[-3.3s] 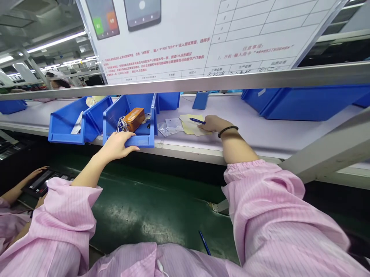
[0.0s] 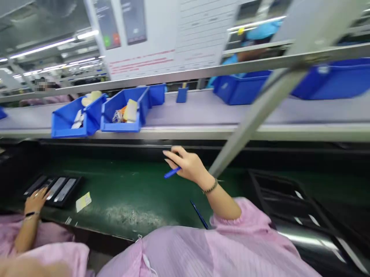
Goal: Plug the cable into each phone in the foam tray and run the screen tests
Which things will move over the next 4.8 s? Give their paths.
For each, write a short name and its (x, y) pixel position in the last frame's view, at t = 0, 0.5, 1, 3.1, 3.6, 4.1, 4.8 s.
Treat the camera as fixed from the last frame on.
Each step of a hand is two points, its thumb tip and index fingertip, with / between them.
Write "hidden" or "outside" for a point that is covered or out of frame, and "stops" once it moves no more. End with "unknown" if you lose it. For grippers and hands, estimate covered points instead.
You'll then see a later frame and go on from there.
blue stylus pen: (172, 172) outside hidden outside outside outside outside
white earphone cable: (147, 262) (147, 262) (147, 262) (147, 262) (147, 262) outside outside
right hand: (171, 158)/(167, 151) outside unknown

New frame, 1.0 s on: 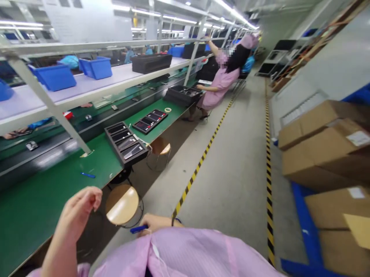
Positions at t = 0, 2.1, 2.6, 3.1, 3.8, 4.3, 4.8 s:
blue stylus pen: (139, 229) (173, 110) (171, 111) (163, 106) (143, 124) stops
white earphone cable: (155, 251) (155, 251) (155, 251) (170, 136) (165, 141) (162, 145) (162, 143)
right hand: (137, 235)/(142, 238) (172, 109)/(172, 113) (169, 112)/(171, 113) (163, 106)/(161, 109) (145, 123)/(144, 125) stops

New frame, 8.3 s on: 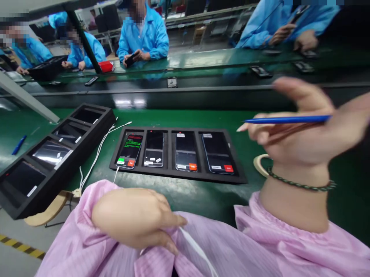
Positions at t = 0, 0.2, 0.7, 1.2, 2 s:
blue stylus pen: (287, 120) (241, 146) (226, 150) (231, 149) (229, 150)
right hand: (332, 91)/(254, 93) (228, 133)/(227, 144) (222, 142)/(220, 147) (223, 142)/(223, 145) (222, 145)/(224, 147)

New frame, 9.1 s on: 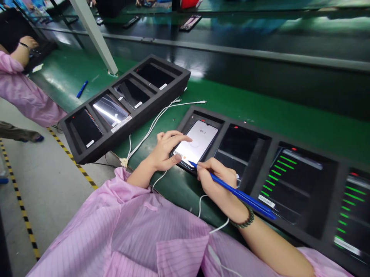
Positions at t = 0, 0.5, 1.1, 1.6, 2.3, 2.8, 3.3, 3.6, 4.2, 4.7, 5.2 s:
blue stylus pen: (232, 191) (235, 192) (224, 186) (225, 189) (225, 188) (223, 186) (221, 186) (213, 186) (213, 181) (205, 165) (215, 105)
white multi-head charging cable: (147, 133) (147, 133) (147, 133) (147, 133) (147, 133) (147, 133) (147, 133) (147, 133) (156, 123) (147, 129) (173, 125)
red-edged smartphone: (86, 129) (86, 129) (86, 129) (86, 129) (84, 127) (91, 131) (81, 139) (77, 137) stops
red-edged smartphone with glossy film: (111, 111) (111, 111) (111, 111) (111, 111) (111, 111) (111, 111) (111, 111) (111, 115) (104, 116) stops
left hand: (182, 159)/(190, 141) (180, 153)/(188, 138) (178, 148)/(184, 137) (149, 146)/(149, 135) (98, 128)/(91, 119) (95, 125)/(85, 113) (87, 124)/(85, 116) (108, 126)/(103, 110) (149, 141)/(140, 136) (138, 145)/(139, 141) (178, 148)/(180, 142)
right hand: (200, 166)/(200, 177) (200, 167)/(200, 175) (195, 162)/(197, 160) (197, 166)/(198, 163) (196, 166)/(198, 162) (197, 167)/(197, 164) (199, 167)/(196, 163) (199, 165)/(190, 161) (197, 161)/(190, 155) (177, 142)/(174, 139) unknown

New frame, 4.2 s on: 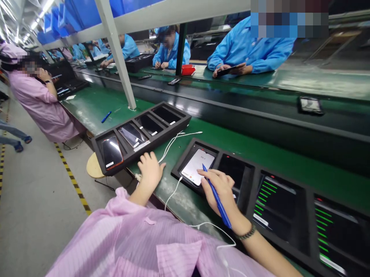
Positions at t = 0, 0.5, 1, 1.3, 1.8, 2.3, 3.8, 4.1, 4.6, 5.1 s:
blue stylus pen: (216, 196) (210, 177) (212, 139) (214, 123) (231, 101) (129, 182) (165, 170) (177, 143) (170, 143) (171, 141)
white multi-head charging cable: (168, 148) (160, 151) (184, 149) (214, 165) (206, 177) (167, 234) (156, 196) (174, 187) (173, 187) (170, 188)
red-edged smartphone with dark screen: (150, 124) (150, 124) (150, 124) (150, 124) (150, 124) (150, 124) (153, 129) (157, 127) (157, 130) hidden
left hand: (161, 161)/(153, 157) (152, 163)/(153, 160) (189, 166)/(190, 162) (221, 215)/(227, 200) (189, 229)/(197, 187) (107, 143)/(108, 139) (163, 130)/(162, 130) (172, 115)/(164, 126) (157, 129)/(152, 119) unknown
right hand: (202, 179)/(196, 174) (190, 160)/(186, 159) unknown

